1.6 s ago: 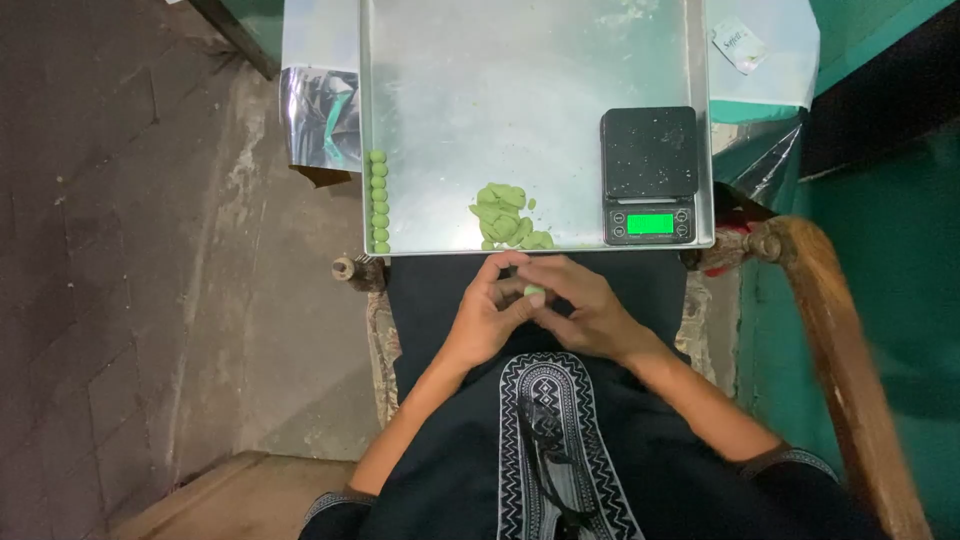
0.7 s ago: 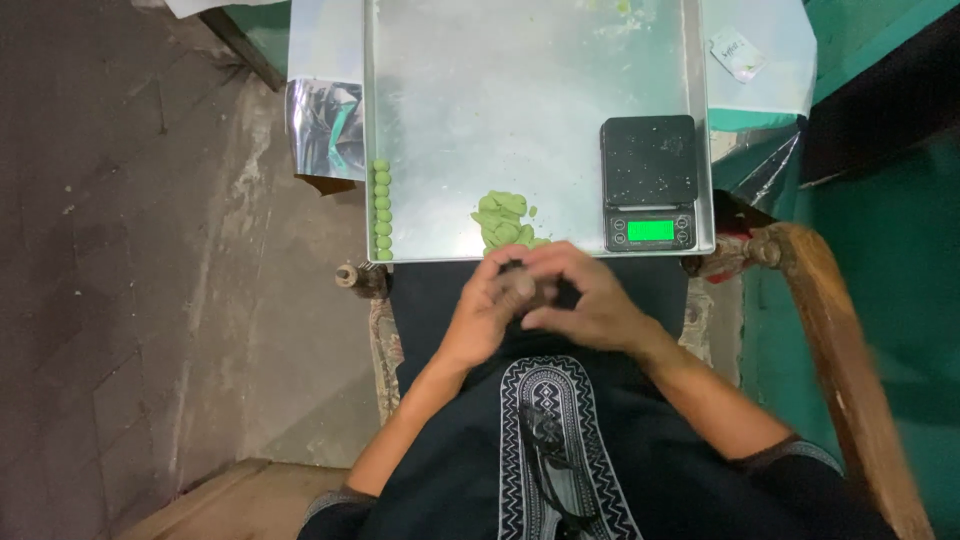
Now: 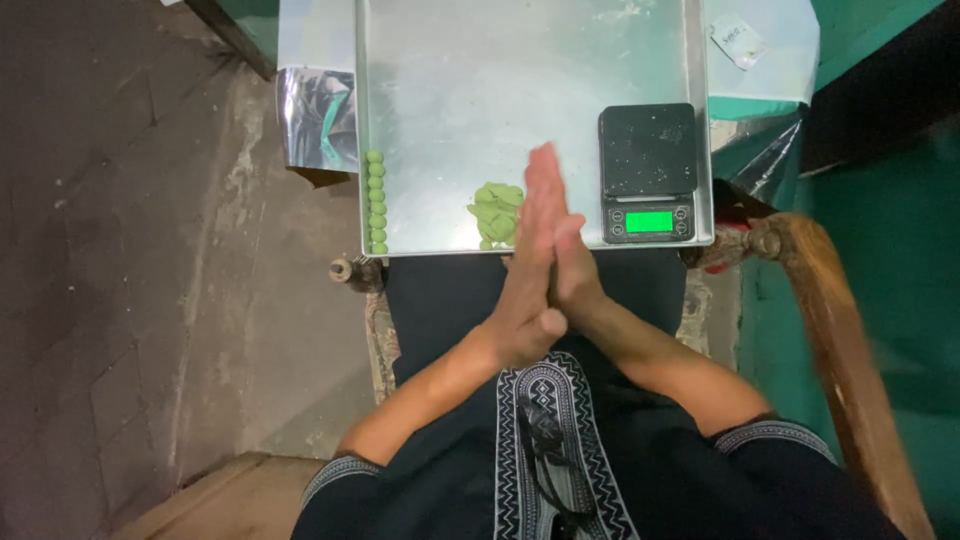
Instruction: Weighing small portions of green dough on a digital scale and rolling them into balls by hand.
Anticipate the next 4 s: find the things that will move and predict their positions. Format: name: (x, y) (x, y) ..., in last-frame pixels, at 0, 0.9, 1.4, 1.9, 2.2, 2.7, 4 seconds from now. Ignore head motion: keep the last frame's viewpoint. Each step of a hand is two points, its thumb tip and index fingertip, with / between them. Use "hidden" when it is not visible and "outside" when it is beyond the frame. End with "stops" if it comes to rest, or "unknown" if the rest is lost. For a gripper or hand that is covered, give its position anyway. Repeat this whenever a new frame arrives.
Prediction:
left hand: (557, 336)/(578, 195) (633, 393)/(663, 266) (628, 365)/(642, 247) (597, 326)/(605, 223) (615, 384)/(615, 262) (626, 374)/(632, 248) (620, 401)/(631, 273)
right hand: (578, 219)/(531, 160) (573, 206)/(486, 215) (547, 226)/(478, 241) (579, 218)/(492, 238) (586, 209)/(504, 213) (571, 208)/(493, 216) (582, 208)/(498, 208)

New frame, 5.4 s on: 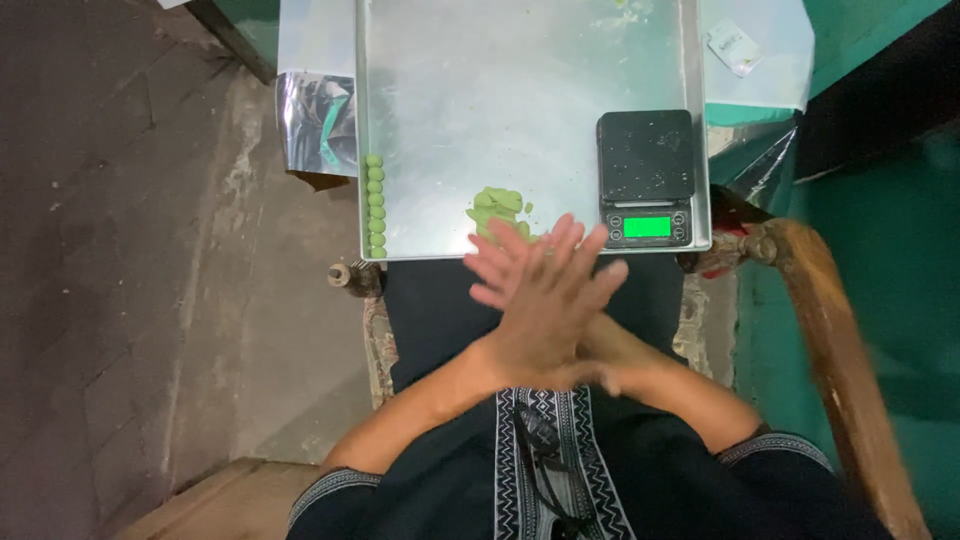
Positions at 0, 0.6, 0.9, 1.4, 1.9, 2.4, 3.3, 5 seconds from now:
left hand: (625, 396)/(630, 267) (604, 326)/(592, 217) (621, 396)/(624, 260) (603, 363)/(593, 229) (575, 334)/(569, 213) (507, 217)/(559, 188) (483, 364)/(450, 263) (488, 315)/(483, 238)
right hand: (558, 219)/(489, 225) (589, 223)/(500, 228) (602, 223)/(514, 221) (589, 228)/(519, 214) (577, 257)/(520, 228) (473, 400)/(484, 259) (487, 327)/(480, 211) (480, 350)/(478, 230)

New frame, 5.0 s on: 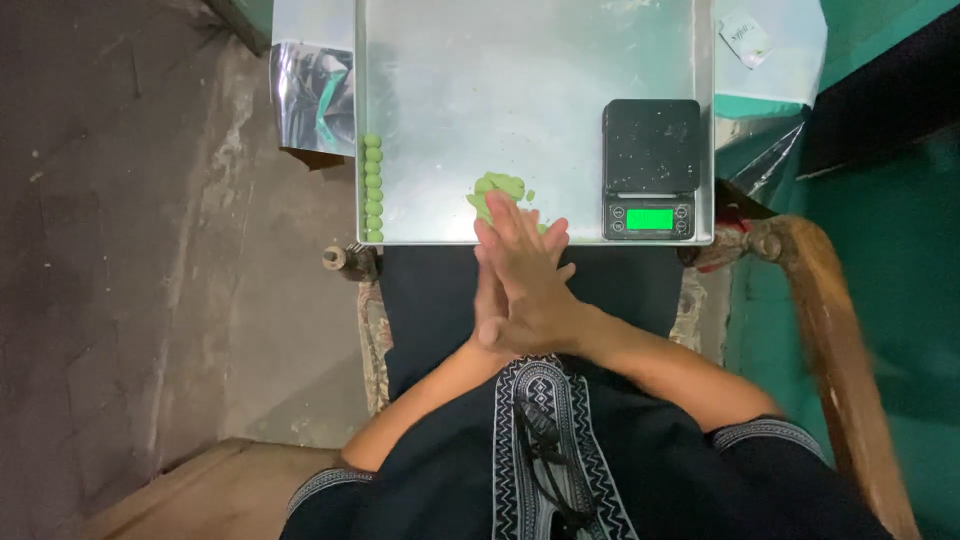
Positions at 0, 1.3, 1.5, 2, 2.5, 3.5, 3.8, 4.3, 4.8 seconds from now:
left hand: (489, 305)/(485, 225) (520, 275)/(520, 204) (513, 265)/(513, 187) (558, 272)/(539, 170) (593, 301)/(577, 181) (598, 329)/(586, 219) (583, 271)/(565, 154) (564, 242)/(539, 132) (551, 198)/(533, 120)
right hand: (480, 340)/(481, 217) (540, 335)/(525, 205) (542, 313)/(533, 195) (535, 280)/(536, 235) (588, 236)/(514, 209) (609, 207)/(521, 196) (577, 202)/(502, 192) (515, 148)/(473, 146) (557, 179)/(517, 149)

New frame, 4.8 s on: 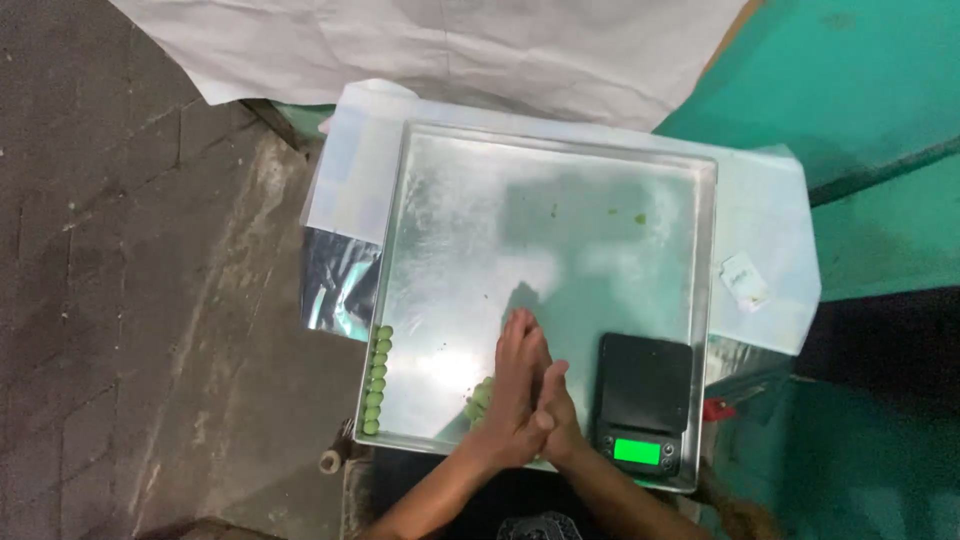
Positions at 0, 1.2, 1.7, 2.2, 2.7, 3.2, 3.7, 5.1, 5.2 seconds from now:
left hand: (544, 417)/(531, 334) (533, 363)/(523, 292) (570, 425)/(556, 309) (564, 402)/(566, 291) (546, 368)/(549, 282) (550, 345)/(539, 276) (540, 319)/(536, 268) (546, 350)/(544, 253) (548, 333)/(537, 254)
right hand: (550, 372)/(518, 326) (544, 302)/(525, 261) (582, 322)/(535, 295) (555, 324)/(533, 283) (542, 332)/(527, 284) (554, 311)/(526, 287) (564, 329)/(562, 260) (569, 307)/(533, 281) (571, 309)/(524, 270)

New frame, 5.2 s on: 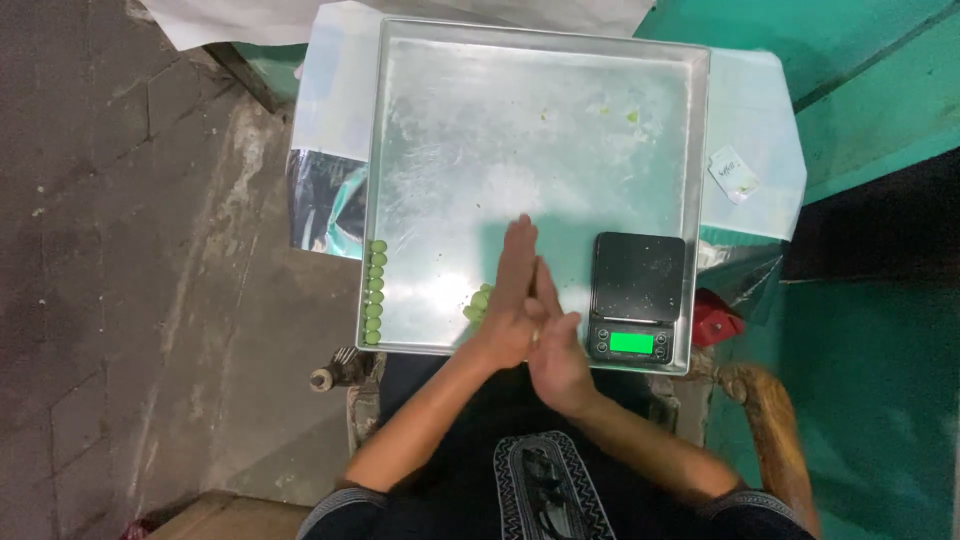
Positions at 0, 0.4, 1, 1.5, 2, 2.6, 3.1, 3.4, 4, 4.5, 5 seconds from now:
small green dough ball: (535, 336) (535, 330) hidden hidden hidden hidden hidden hidden hidden (520, 306) (513, 309)
left hand: (548, 321)/(538, 232) (545, 301)/(528, 225) (569, 378)/(576, 246) (572, 361)/(579, 248) (554, 327)/(549, 231) (577, 391)/(580, 259) (565, 351)/(560, 235) (563, 357)/(575, 256) (558, 299)/(558, 227) (488, 248)/(529, 240) (490, 267)/(525, 264)
right hand: (573, 296)/(524, 250) (586, 319)/(544, 253) (605, 260)/(561, 215) (595, 278)/(534, 235) (575, 286)/(521, 250) (613, 267)/(558, 219) (554, 290)/(543, 243) (599, 279)/(562, 216) (568, 295)/(531, 266) (536, 303)/(549, 225) (512, 322)/(510, 300)

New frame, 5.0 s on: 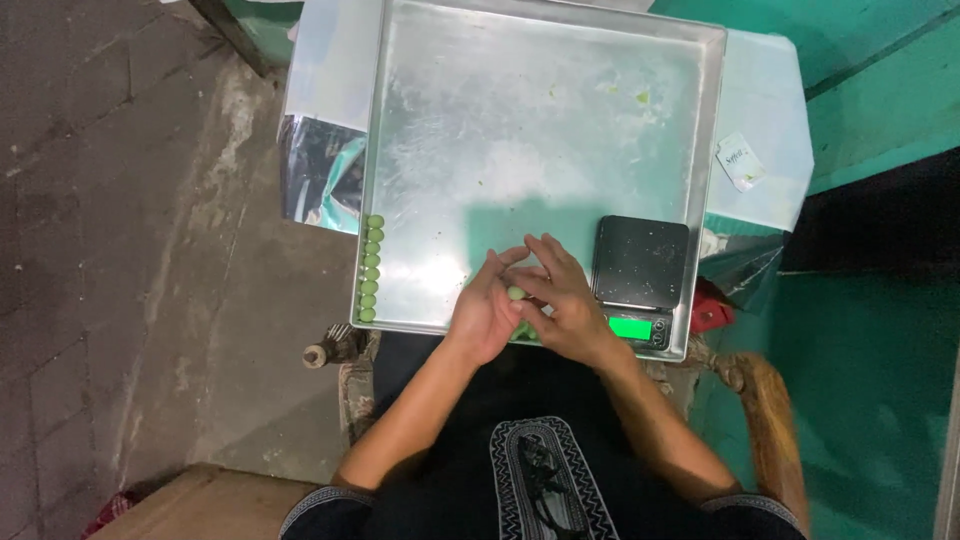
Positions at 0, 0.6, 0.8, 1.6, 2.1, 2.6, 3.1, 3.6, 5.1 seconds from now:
small green dough ball: (516, 293) (515, 301) (520, 301) (422, 209) (378, 209) stops
left hand: (492, 249)/(527, 248) (513, 287)/(518, 272) (515, 288)/(516, 269) (474, 322)/(480, 310) (455, 319)/(460, 307) (461, 320)/(466, 306) (503, 315)/(491, 276) (503, 314)/(492, 278) (528, 315)/(527, 293)
right hand: (512, 306)/(510, 283) (500, 315)/(508, 278) (505, 311)/(511, 290) (428, 218)/(428, 201) (395, 212)/(387, 205) (408, 223)/(405, 206) (520, 322)/(522, 305) (517, 322)/(520, 307) (529, 319)/(529, 297)

